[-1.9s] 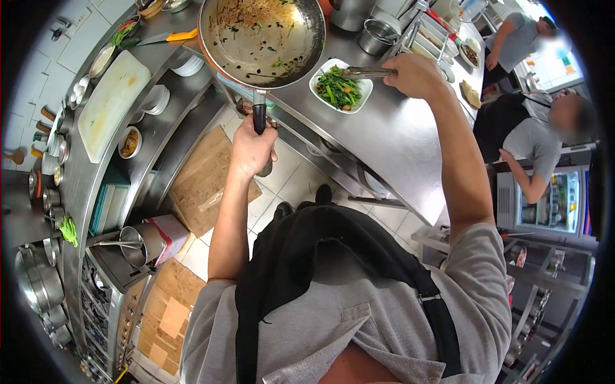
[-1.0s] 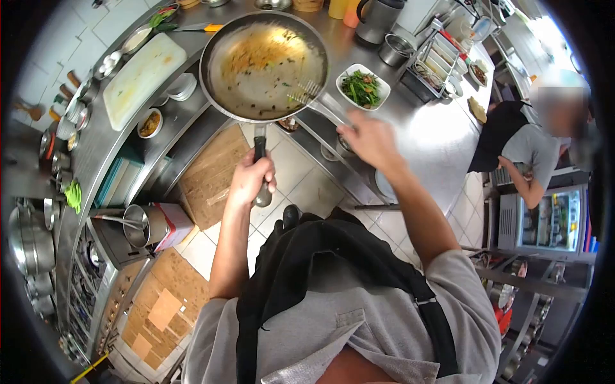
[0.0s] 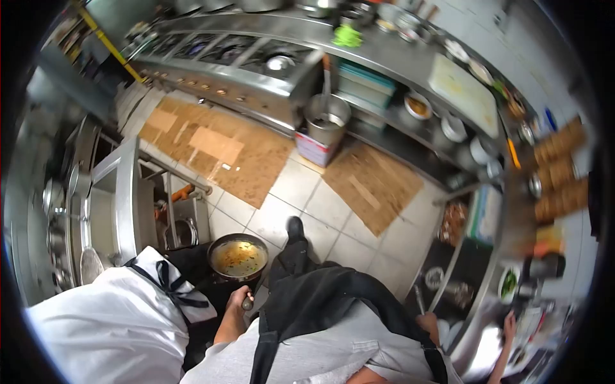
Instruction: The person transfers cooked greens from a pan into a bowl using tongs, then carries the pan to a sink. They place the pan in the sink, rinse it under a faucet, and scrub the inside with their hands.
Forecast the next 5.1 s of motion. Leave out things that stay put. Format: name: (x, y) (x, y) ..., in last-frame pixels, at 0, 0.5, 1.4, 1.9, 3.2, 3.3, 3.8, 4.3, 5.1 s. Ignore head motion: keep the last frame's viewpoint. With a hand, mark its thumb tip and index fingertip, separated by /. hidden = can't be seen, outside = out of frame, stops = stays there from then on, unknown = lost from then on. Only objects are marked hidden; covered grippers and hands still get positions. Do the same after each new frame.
frying pan with black handle: (237, 257) (231, 204) (115, 126) (95, 224) (118, 234) stops
metal tongs: (421, 301) (374, 167) (222, 71) (171, 81) (87, 151) (86, 153) (101, 165) (95, 180) (96, 209)
left hand: (248, 287)/(249, 290) (234, 229)/(234, 231) (135, 129)/(136, 132) (101, 203)/(105, 205) (99, 145)/(102, 151) (91, 143)/(96, 149) (101, 158)/(106, 161) (94, 174)/(99, 174) (95, 204)/(100, 203)
right hand: (418, 315)/(419, 317) (385, 179)/(390, 177) (233, 71)/(235, 70) (181, 79)/(182, 78) (94, 142)/(96, 144) (91, 143)/(94, 144) (83, 176)/(80, 183) (86, 215)/(88, 217) (83, 219)/(85, 221)

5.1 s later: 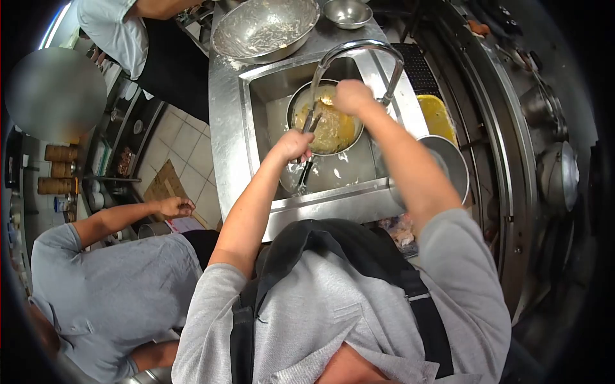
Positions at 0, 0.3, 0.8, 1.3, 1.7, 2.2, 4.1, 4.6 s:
metal tongs: (307, 127) (309, 132) (300, 131) (294, 132) (303, 133) (305, 123) (295, 338) (322, 346)
left hand: (313, 133)/(311, 141) (305, 144)/(298, 147) (300, 143)/(293, 149) (295, 140)/(296, 152) (295, 131)/(303, 142) (300, 135)/(301, 147) (310, 343)/(312, 341) (331, 342)/(333, 340)
right hand: (338, 97)/(343, 97) (311, 105)/(314, 108) (305, 122)/(301, 124) (307, 115)/(308, 120) (308, 101)/(306, 106) (338, 84)/(344, 85) (231, 251)/(232, 245) (213, 263)/(214, 258)

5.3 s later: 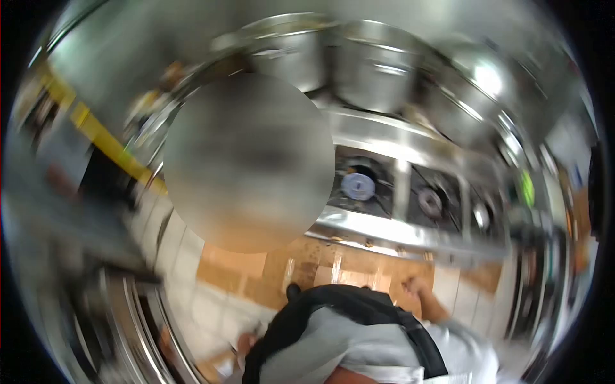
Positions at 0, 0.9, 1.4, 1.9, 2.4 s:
metal tongs: hidden hidden (424, 309) (474, 290) (495, 271)
left hand: (260, 326)/(260, 326) (349, 265)/(341, 266) (418, 305)/(409, 300) (468, 284)/(462, 281) (492, 266)/(486, 264)
right hand: (401, 285)/(400, 285) (430, 352)/(430, 354) (430, 368)/(431, 369) (454, 329)/(454, 331) (483, 315)/(480, 318)

